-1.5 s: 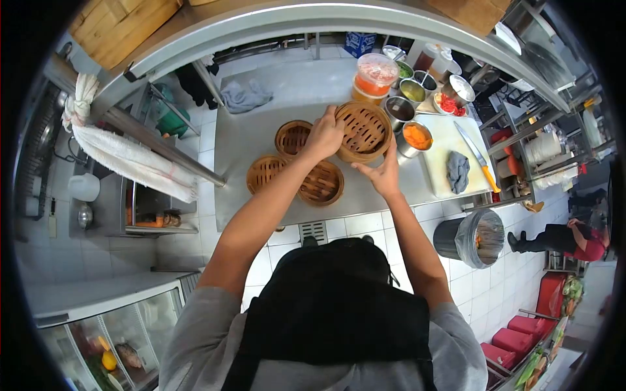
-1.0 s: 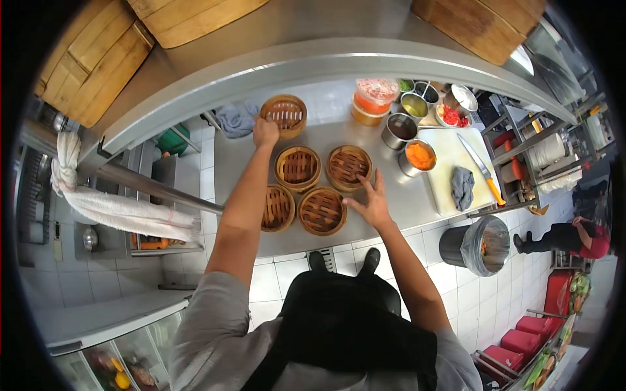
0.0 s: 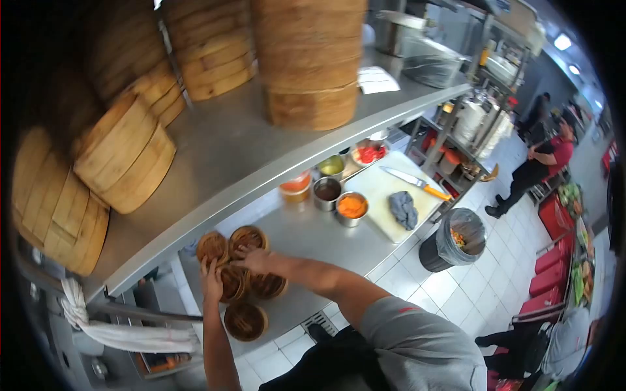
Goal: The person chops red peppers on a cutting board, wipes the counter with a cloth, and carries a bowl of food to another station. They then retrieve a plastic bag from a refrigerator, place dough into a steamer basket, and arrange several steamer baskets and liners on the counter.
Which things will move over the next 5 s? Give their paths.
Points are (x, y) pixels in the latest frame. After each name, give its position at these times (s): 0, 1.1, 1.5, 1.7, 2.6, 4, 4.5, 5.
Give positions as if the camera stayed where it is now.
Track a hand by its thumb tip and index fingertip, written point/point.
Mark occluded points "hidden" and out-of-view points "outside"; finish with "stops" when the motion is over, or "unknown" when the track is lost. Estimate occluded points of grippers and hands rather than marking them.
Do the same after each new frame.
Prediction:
stack of perforated metal discs: hidden (418, 46) (464, 214) (363, 309) (248, 310) (249, 332) (258, 358) (285, 306)
left hand: (219, 267)/(216, 256) (370, 249)/(372, 244) (366, 272)/(387, 240) (338, 304)/(343, 285) (238, 306)/(239, 301) (238, 322)/(240, 318) (245, 346)/(248, 343) (199, 309)/(157, 298)
right hand: (254, 272)/(233, 261) (424, 48)/(412, 37) (478, 211)/(458, 203) (378, 294)/(364, 301) (245, 240)/(246, 227) (256, 266)/(258, 258) (236, 310)/(234, 300) (280, 304)/(268, 288)

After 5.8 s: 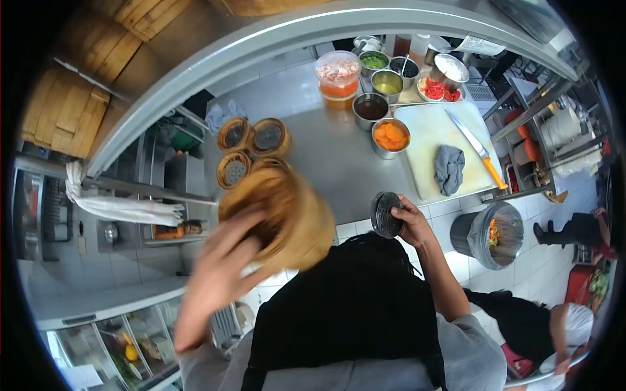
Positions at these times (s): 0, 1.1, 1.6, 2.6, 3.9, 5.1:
small bamboo steamer basket: (293, 227) (288, 130) stops
small bamboo steamer basket: (264, 210) (331, 188) stops
stack of perforated metal discs: (387, 214) (355, 167) (313, 134) (319, 172) (365, 192) (374, 187)
left hand: (268, 263)/(254, 243) (320, 194)/(322, 183) (284, 143)/(290, 138) (284, 176)/(281, 169) unknown
right hand: (392, 208)/(389, 196) (353, 158)/(354, 154) (323, 122)/(324, 119) (335, 164)/(334, 154) (376, 176)/(368, 165) (374, 176)/(380, 169)

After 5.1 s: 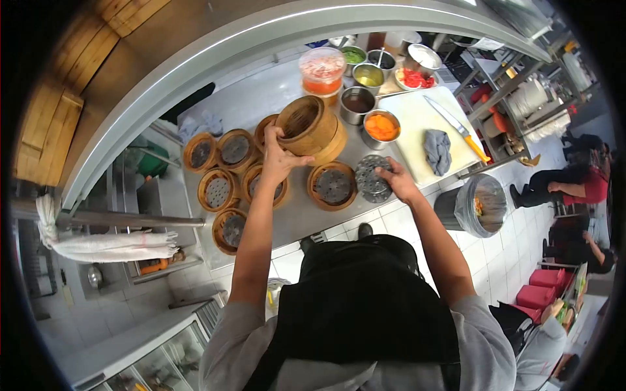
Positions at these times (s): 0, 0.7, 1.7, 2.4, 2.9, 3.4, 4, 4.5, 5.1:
small bamboo steamer basket: (304, 124) (332, 165) (351, 181) stops
stack of perforated metal discs: (375, 178) (380, 193) (340, 125) hidden hidden hidden hidden hidden hidden
left hand: (313, 156)/(284, 130) (334, 194)/(316, 175) (359, 208)/(355, 187) (459, 166)/(468, 153) unknown
right hand: (375, 167)/(376, 160) (388, 181)/(384, 174) (343, 122)/(351, 113) unknown

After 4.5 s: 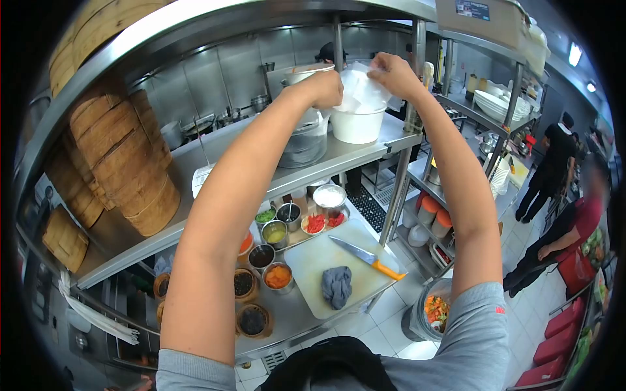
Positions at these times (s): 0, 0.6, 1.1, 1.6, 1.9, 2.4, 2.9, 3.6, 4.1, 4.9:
bunch of translucent plastic liners: (360, 90) (358, 95) (359, 94) (360, 102) (364, 102) (365, 81) (305, 254) (227, 334) (220, 338) (209, 342)
left hand: (338, 103)/(337, 100) (345, 92)/(336, 83) (345, 103)/(340, 88) (344, 106)/(344, 99) (349, 106)/(350, 99) (354, 75)/(357, 65) (292, 254)/(289, 244) (223, 327)/(224, 326) (223, 329)/(225, 325) (208, 333)/(211, 332)
right hand: (369, 75)/(372, 67) (357, 79)/(358, 76) (357, 64)/(355, 82) (372, 102)/(370, 87) (372, 108)/(368, 93) (366, 84)/(366, 72) (297, 260)/(302, 244) (236, 320)/(236, 321) (255, 312)/(255, 310) (252, 316)/(249, 309)

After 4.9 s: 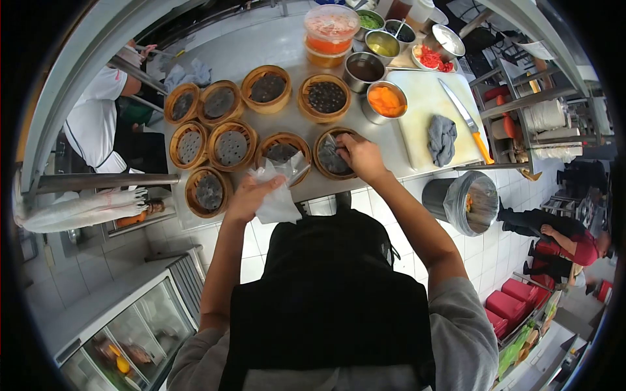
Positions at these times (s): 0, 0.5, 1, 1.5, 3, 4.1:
bunch of translucent plastic liners: (278, 191) (281, 189) (284, 190) (286, 175) (267, 177) (263, 179)
clear plastic liner: hidden hidden hidden (314, 151) (323, 95) (324, 95)
left hand: (279, 175)/(280, 173) (284, 176)/(286, 173) (288, 179)/(290, 175) (288, 159)/(292, 153) (269, 163)/(270, 155) (262, 157)/(269, 153)
right hand: (341, 148)/(340, 137) (354, 165)/(347, 156) (347, 166)/(337, 157) (322, 140)/(322, 139) (330, 102)/(321, 96) (275, 133)/(276, 131)

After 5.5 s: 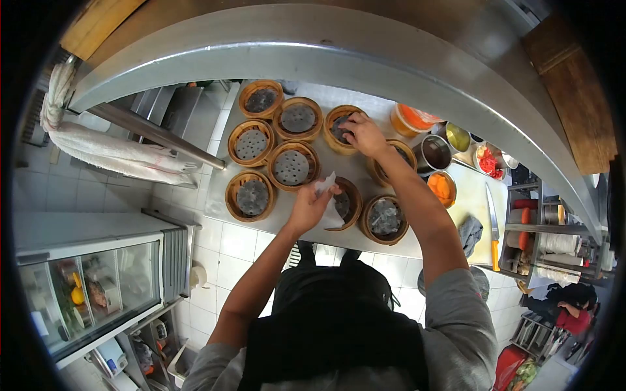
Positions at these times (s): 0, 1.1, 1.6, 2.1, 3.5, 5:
bunch of translucent plastic liners: (329, 202) (280, 204) (256, 206) (257, 203) (261, 175) (251, 186)
clear plastic liner: hidden (289, 178) (288, 166) (283, 169) hidden (276, 169)
clear plastic liner: hidden hidden hidden hidden (271, 163) (292, 117)
left hand: (334, 185)/(337, 188) (283, 185)/(288, 187) (257, 184)/(260, 193) (253, 180)/(259, 180) (246, 168)/(252, 166) (238, 174)/(243, 173)
right hand: (347, 135)/(342, 126) (300, 172)/(300, 174) (295, 161)/(299, 155) (288, 168)/(288, 159) (286, 153)/(286, 156) (303, 127)/(295, 120)

